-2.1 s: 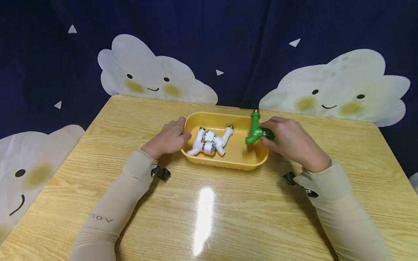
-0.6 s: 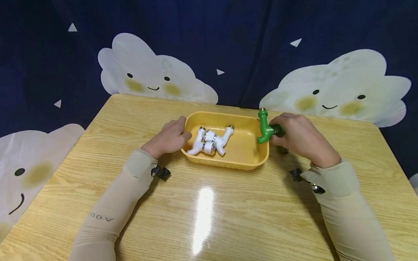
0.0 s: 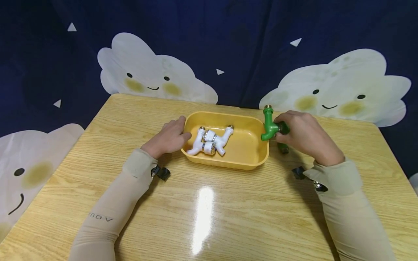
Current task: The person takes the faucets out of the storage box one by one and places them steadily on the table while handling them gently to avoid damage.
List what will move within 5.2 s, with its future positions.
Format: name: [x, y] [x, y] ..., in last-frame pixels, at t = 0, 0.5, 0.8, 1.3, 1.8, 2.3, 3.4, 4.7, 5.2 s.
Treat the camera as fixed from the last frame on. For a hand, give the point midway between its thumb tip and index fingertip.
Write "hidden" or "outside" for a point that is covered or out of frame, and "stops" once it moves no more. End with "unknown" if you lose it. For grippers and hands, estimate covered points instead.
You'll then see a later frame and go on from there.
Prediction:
green plastic faucet: [271, 127] [274, 127] [274, 127] [277, 126] [280, 126] [281, 126] [283, 126] [288, 128] [291, 130]
right hand: [277, 129] [280, 128] [281, 128] [285, 128] [286, 127] [288, 127] [288, 129] [293, 132] [296, 133]

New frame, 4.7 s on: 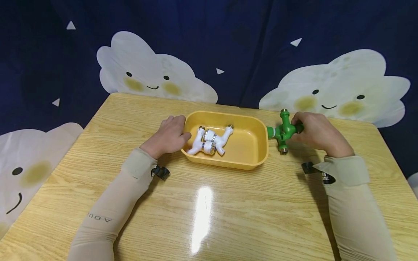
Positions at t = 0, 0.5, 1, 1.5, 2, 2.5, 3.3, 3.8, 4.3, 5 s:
green plastic faucet: [288, 128] [291, 130] [293, 131] [295, 132] [296, 133] [297, 133] [297, 136] stops
right hand: [292, 132] [295, 133] [298, 133] [300, 134] [301, 136] [302, 136] stops

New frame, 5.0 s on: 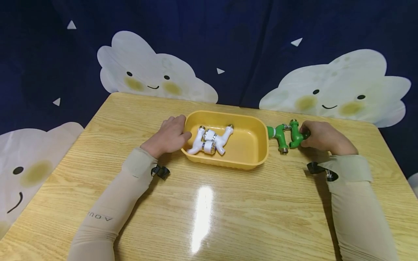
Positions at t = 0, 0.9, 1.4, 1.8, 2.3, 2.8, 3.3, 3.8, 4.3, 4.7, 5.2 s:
right hand: [303, 139] [300, 133] [296, 127] [293, 127] [287, 124] [281, 124] [274, 125] [267, 127] [258, 132] [247, 135] [233, 135]

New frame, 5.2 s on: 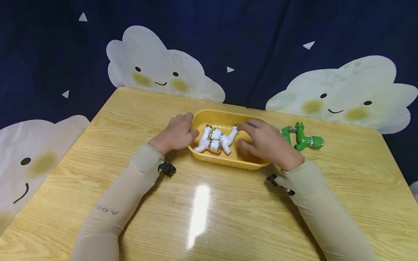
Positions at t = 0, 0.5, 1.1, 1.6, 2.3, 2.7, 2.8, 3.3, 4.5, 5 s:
right hand: [240, 135] [233, 139] [231, 140] [232, 142] [232, 141] [233, 142] [233, 142] [233, 143] [233, 146] [233, 147]

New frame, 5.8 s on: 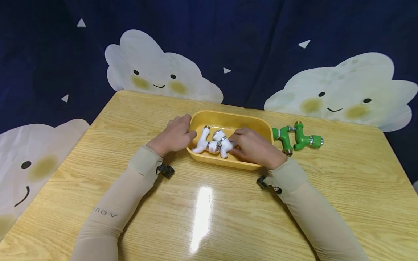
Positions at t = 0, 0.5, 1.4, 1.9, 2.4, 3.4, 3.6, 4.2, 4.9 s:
white plastic faucet: [225, 144] [226, 144] [226, 145] [226, 145] [226, 144] [227, 141] [227, 140] [227, 137] [227, 136]
right hand: [231, 147] [233, 146] [235, 147] [234, 146] [234, 146] [235, 142] [235, 142] stops

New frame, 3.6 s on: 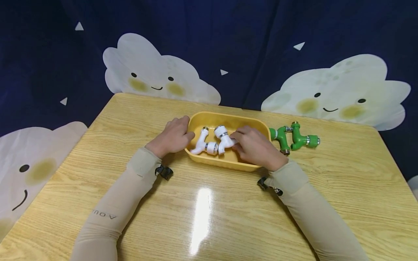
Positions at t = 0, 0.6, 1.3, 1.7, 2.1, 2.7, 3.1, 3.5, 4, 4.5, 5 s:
white plastic faucet: [225, 141] [225, 138] [225, 136] [225, 133] [226, 132] [227, 130] [230, 129] [234, 126] [240, 122] [246, 119] [254, 117]
right hand: [233, 142] [233, 140] [233, 139] [234, 136] [234, 136] [236, 135] [238, 133] [241, 131] [247, 128] [253, 125] [260, 123]

